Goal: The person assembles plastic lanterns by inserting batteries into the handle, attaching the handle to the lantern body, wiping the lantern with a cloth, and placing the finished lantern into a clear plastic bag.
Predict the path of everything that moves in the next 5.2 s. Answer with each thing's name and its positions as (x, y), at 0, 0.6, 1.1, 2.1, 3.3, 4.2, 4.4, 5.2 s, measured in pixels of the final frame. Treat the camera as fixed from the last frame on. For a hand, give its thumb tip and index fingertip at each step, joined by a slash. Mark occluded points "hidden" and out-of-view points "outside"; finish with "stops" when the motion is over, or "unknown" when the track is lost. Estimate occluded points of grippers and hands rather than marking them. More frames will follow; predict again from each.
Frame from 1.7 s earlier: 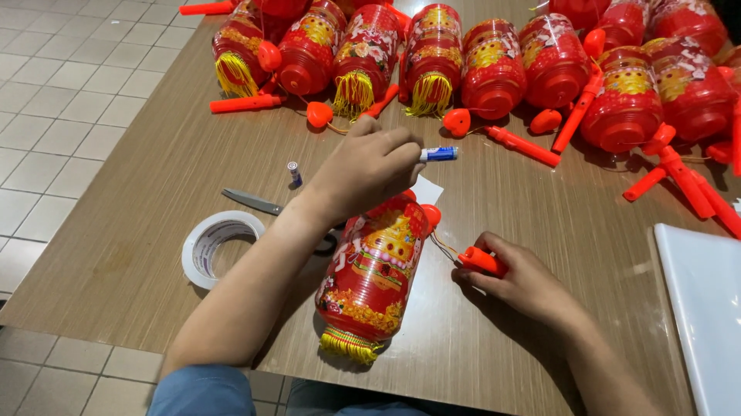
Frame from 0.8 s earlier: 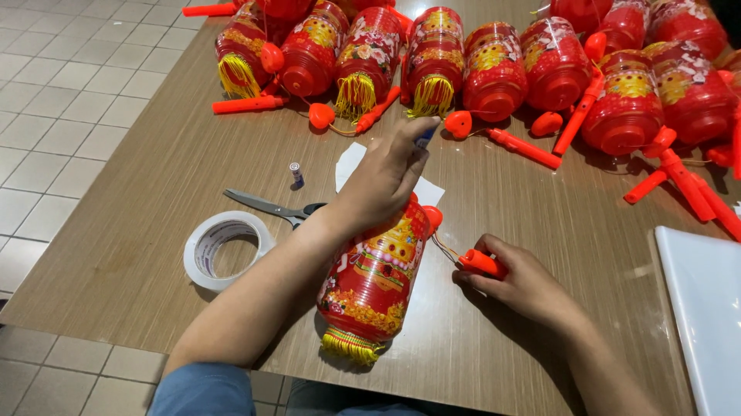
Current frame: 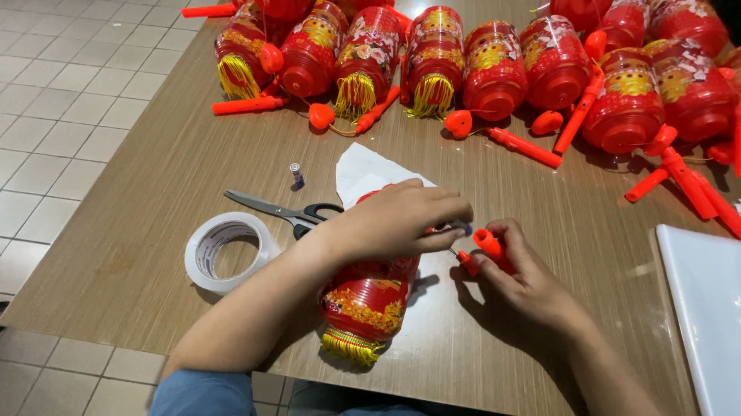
orange-red handle tube: (492, 248) (482, 241) (484, 248) (502, 244) (514, 248) (508, 255) (499, 259) (503, 245)
blue and white battery: (296, 176) (296, 176) (296, 176) (296, 176) hidden (487, 222) (502, 251) (483, 219)
left hand: (459, 236)/(458, 226) (471, 240)/(480, 223) (471, 251)/(483, 229) (467, 228)/(472, 213) (308, 172)/(303, 169) (463, 226)/(462, 222) (481, 244)/(483, 247) (470, 215)/(473, 211)
right hand: (472, 250)/(479, 240) (479, 251)/(480, 231) (475, 265)/(474, 234) (502, 245)/(494, 226) (543, 229)/(507, 246) (482, 268)/(487, 255) (475, 281)/(474, 259) (495, 255)/(488, 236)

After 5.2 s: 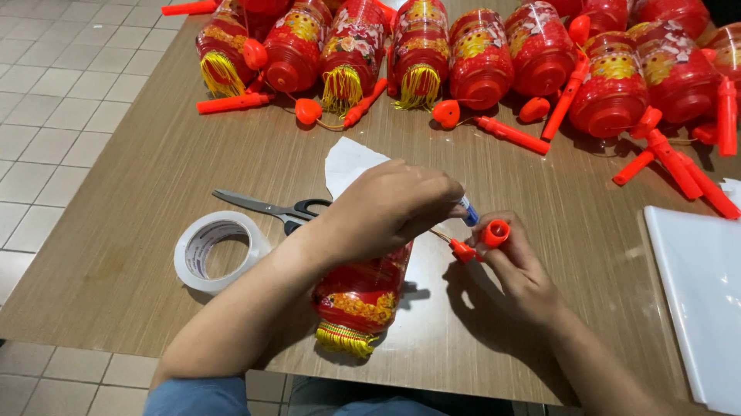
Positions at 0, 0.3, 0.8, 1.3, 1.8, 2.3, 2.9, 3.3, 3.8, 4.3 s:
red plastic lantern with yellow tassel: (362, 281) (362, 281) (362, 281) (362, 281) (356, 286) (350, 289) (352, 289) (358, 289) (356, 289) (362, 293)
orange-red handle tube: (493, 236) (490, 242) (486, 236) (481, 240) (500, 259) (483, 244) (498, 242) (490, 240) (477, 249) (482, 253)
orange-red wired handle cap: (462, 251) (462, 251) (462, 251) (462, 246) (453, 244) (453, 222) (458, 229) (452, 228) stops
blue and white battery: (468, 211) (488, 239) (491, 231) (473, 234) (507, 251) (477, 235) hidden hidden hidden hidden
left hand: (457, 208)/(460, 204) (472, 238)/(480, 232) (472, 239)/(480, 224) (463, 226)/(465, 214) (448, 264)/(459, 227) (456, 239)/(464, 217) (459, 238)/(452, 224) (452, 233)/(437, 227) (453, 250)/(450, 232) (462, 249)/(457, 231)
right hand: (486, 246)/(478, 227) (484, 248)/(478, 230) (488, 241)/(486, 231) (460, 268)/(475, 238) (455, 261)/(482, 256) (484, 255)/(480, 235) (472, 252)/(472, 224) (467, 247)/(469, 226) (473, 250)/(455, 233) (465, 257)/(454, 241)

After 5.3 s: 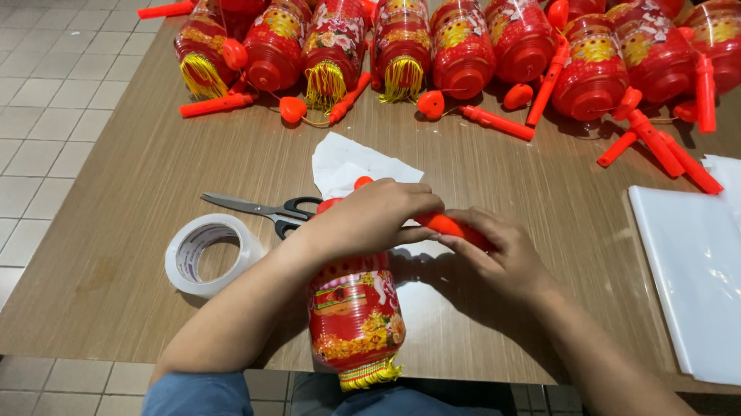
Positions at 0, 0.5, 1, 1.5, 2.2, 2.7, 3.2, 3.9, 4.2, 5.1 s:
orange-red handle tube: (469, 236) (476, 226) (483, 224) (466, 222) (477, 218) (478, 216) (479, 220) (476, 222) (459, 216) (458, 221)
orange-red wired handle cap: (433, 221) (433, 212) (432, 210) (430, 207) (425, 205) (425, 202) (427, 203) (422, 203) stops
left hand: (438, 239)/(441, 218) (436, 228)/(440, 204) (432, 224)/(432, 202) (435, 226)/(437, 201) (438, 220)/(424, 200) (439, 224)/(426, 202) (433, 226)/(433, 193) stops
right hand: (442, 239)/(438, 217) (457, 231)/(452, 210) (459, 232)/(465, 213) (468, 227)/(452, 217) (460, 229)/(468, 208) (458, 227)/(467, 207) (468, 227)/(470, 212) (464, 238)/(471, 212) (468, 230)/(460, 209) (462, 225)/(447, 217)

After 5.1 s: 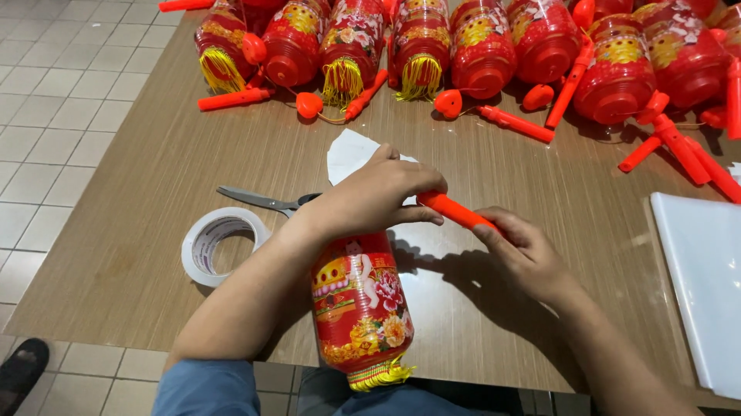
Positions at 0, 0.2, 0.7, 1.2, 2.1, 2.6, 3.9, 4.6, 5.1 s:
red plastic lantern with yellow tassel: (359, 291) (356, 294) (353, 296) (362, 300) (371, 297) (372, 297) (373, 302) stops
orange-red handle tube: (472, 221) (464, 224) (462, 225) (464, 237) (466, 235) (472, 237) (474, 227) (466, 233) (469, 232)
orange-red wired handle cap: (433, 200) (430, 202) (433, 206) (437, 221) (435, 221) (442, 224) (455, 210) stops
left hand: (444, 223)/(448, 191) (443, 224)/(444, 195) (436, 230)/(438, 200) (451, 242)/(436, 219) (450, 243)/(441, 217) (456, 248)/(442, 222) (457, 228)/(455, 206) (455, 217)/(438, 210) (457, 222)/(445, 207)
right hand: (477, 225)/(461, 216) (481, 228)/(457, 227) (475, 230)/(454, 230) (448, 246)/(448, 243) (458, 240)/(442, 221) (455, 242)/(450, 229) (473, 231)/(454, 232) (465, 241)/(441, 237) (457, 247)/(440, 246)

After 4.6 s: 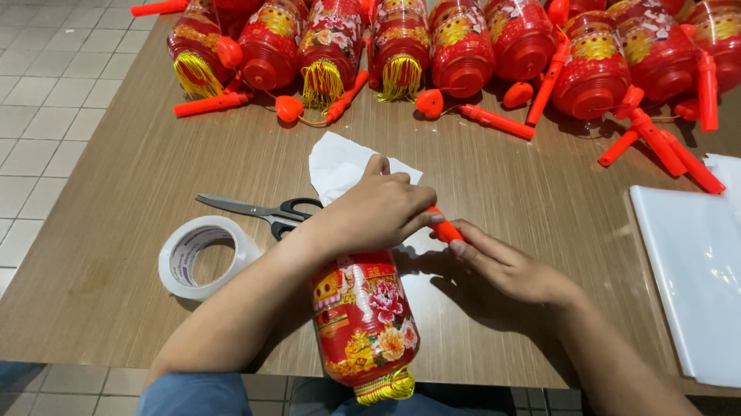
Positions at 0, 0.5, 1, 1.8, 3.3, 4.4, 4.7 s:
orange-red handle tube: (452, 235) (454, 233) (456, 228) (466, 225) (462, 135) (489, 114) (468, 124)
orange-red wired handle cap: (435, 215) (435, 215) (436, 210) (429, 233) (431, 261) stops
blue and white battery: hidden hidden hidden hidden (409, 186) (290, 144) (294, 170)
left hand: (440, 219)/(423, 212) (442, 224)/(430, 209) (449, 240)/(445, 199) (421, 243)/(421, 225) (435, 201)/(427, 201) (297, 142)/(272, 164) (303, 174)/(280, 178)
right hand: (451, 242)/(427, 239) (443, 249)/(426, 248) (444, 233)/(427, 216) (454, 244)/(467, 223) (462, 147)/(457, 93) (487, 111)/(500, 82) (463, 123)/(475, 94)

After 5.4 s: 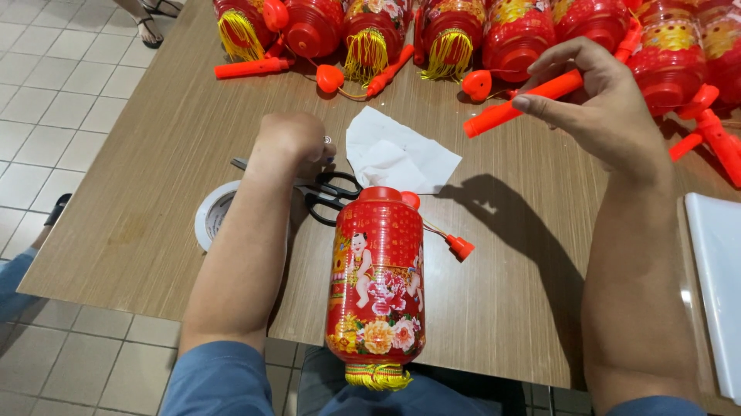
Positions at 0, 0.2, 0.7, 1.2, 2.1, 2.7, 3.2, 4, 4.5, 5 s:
orange-red handle tube: (523, 103) (526, 101) (512, 108) (507, 108) (504, 111) (503, 112) (502, 112) (531, 103) (509, 184) (548, 183)
orange-red wired handle cap: (460, 247) (460, 247) (460, 247) (460, 247) (460, 247) (460, 247) (460, 247) (460, 247) (450, 265) (475, 177)
blue and white battery: hidden hidden (322, 110) (300, 111) (301, 93) (321, 146) (322, 148) (315, 155) stops
left hand: (330, 151)/(312, 156) (324, 166)/(316, 162) (325, 123)/(322, 111) (297, 125)/(295, 120) (312, 108)/(313, 85) (309, 154)/(312, 140) (312, 159)/(319, 139) (442, 234)/(452, 204) (446, 254)/(448, 242) (457, 191)/(451, 192)
right hand: (517, 101)/(535, 73) (518, 101)/(535, 72) (506, 105)/(522, 82) (501, 109)/(514, 85) (498, 109)/(510, 88) (496, 111)/(511, 88) (494, 112)/(509, 90) (534, 112)/(559, 92) (512, 201)/(534, 192) (547, 197)/(552, 179)

